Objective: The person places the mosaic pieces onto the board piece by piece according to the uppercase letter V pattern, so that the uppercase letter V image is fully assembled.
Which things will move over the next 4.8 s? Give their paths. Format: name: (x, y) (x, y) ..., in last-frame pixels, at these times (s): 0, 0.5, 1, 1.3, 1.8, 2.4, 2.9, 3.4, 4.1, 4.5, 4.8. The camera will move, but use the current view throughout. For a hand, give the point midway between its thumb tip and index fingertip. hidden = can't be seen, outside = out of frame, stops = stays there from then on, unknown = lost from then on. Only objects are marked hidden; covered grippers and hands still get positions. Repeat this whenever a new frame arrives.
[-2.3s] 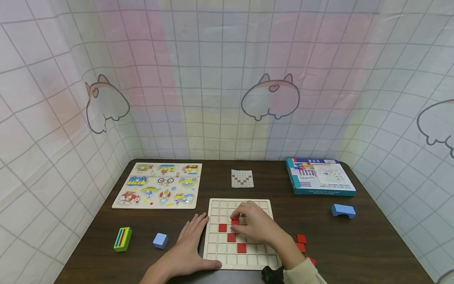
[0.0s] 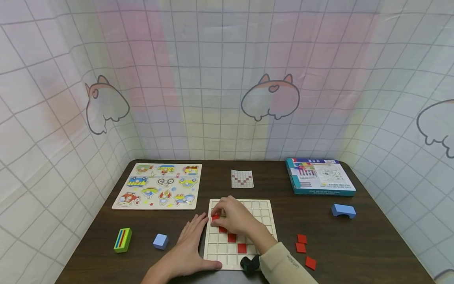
red square mosaic tile: (301, 248) (301, 248) (301, 248) (301, 248) (301, 248) (301, 248) (301, 248) (301, 248) (301, 248) (310, 245) hidden
right hand: (212, 216) (211, 217) (220, 214) (227, 217) (240, 222) (255, 225) (264, 227) (275, 231) (288, 234) (295, 235) (294, 234)

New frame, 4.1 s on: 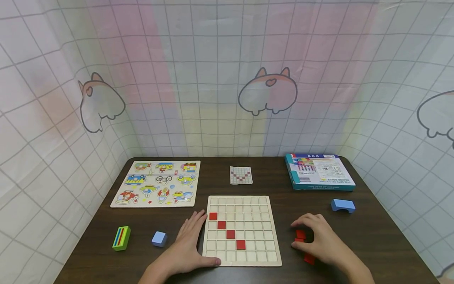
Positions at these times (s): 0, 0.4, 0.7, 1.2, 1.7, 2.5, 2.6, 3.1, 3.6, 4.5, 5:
red square mosaic tile: (301, 234) (301, 234) (301, 233) (299, 230) (296, 227) (280, 226) (278, 227) (270, 228) (259, 233) (249, 234) (250, 235)
red square mosaic tile: (299, 241) (309, 241) hidden hidden hidden hidden hidden hidden (310, 242) stops
right hand: (287, 230) (294, 231) (293, 230) (292, 227) (290, 224) (274, 224) (272, 224) (264, 226) (254, 231) (245, 231) (249, 231)

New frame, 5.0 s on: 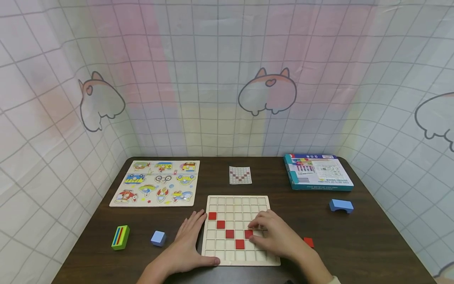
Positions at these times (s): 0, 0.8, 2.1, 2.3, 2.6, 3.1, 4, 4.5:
red square mosaic tile: (309, 242) (309, 242) (309, 242) (308, 242) (309, 240) (306, 235) (293, 226) (281, 226)
right hand: (248, 230) (271, 229) (297, 237) (299, 238) (300, 238) (298, 231) (286, 223) (275, 223)

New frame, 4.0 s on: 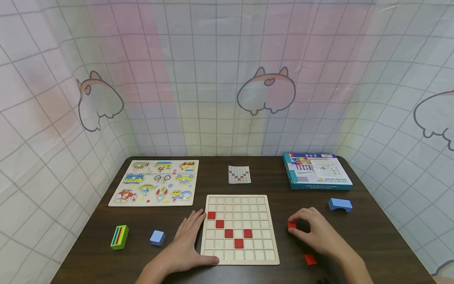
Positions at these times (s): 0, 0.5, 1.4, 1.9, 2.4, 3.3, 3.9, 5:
red square mosaic tile: (292, 226) (280, 225) (258, 223) stops
right hand: (285, 222) (274, 222) (254, 221) (251, 222) (252, 221) (261, 221) (269, 227) (287, 241)

